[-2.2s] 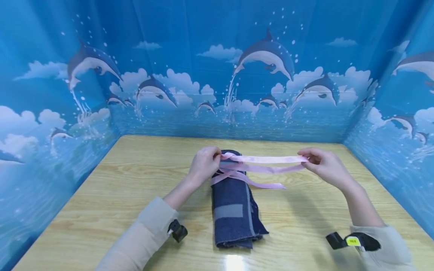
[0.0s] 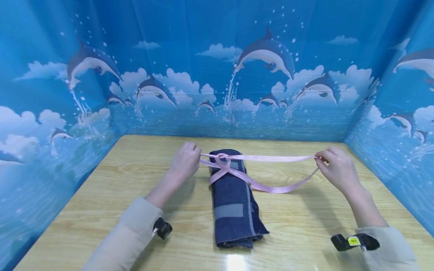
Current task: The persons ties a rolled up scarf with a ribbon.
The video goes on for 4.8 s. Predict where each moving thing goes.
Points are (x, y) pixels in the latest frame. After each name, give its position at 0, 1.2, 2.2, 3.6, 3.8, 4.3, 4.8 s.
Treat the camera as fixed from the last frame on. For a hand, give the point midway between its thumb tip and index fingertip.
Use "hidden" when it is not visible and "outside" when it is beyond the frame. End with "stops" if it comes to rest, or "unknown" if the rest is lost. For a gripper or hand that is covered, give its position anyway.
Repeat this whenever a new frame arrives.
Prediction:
left hand: (196, 155) (169, 149) (151, 153) (143, 172) (144, 173) stops
right hand: (317, 159) (321, 161) (325, 163) (335, 175) (336, 175) stops

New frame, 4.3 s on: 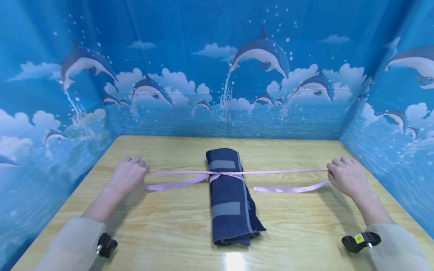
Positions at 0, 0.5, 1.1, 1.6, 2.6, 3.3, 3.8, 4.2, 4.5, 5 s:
left hand: (143, 172) (143, 174) (141, 175) (144, 176) (188, 167) (204, 175) (204, 173) (199, 175) stops
right hand: (332, 173) (333, 174) (334, 174) (323, 175) (281, 177) (252, 187) (257, 181) stops

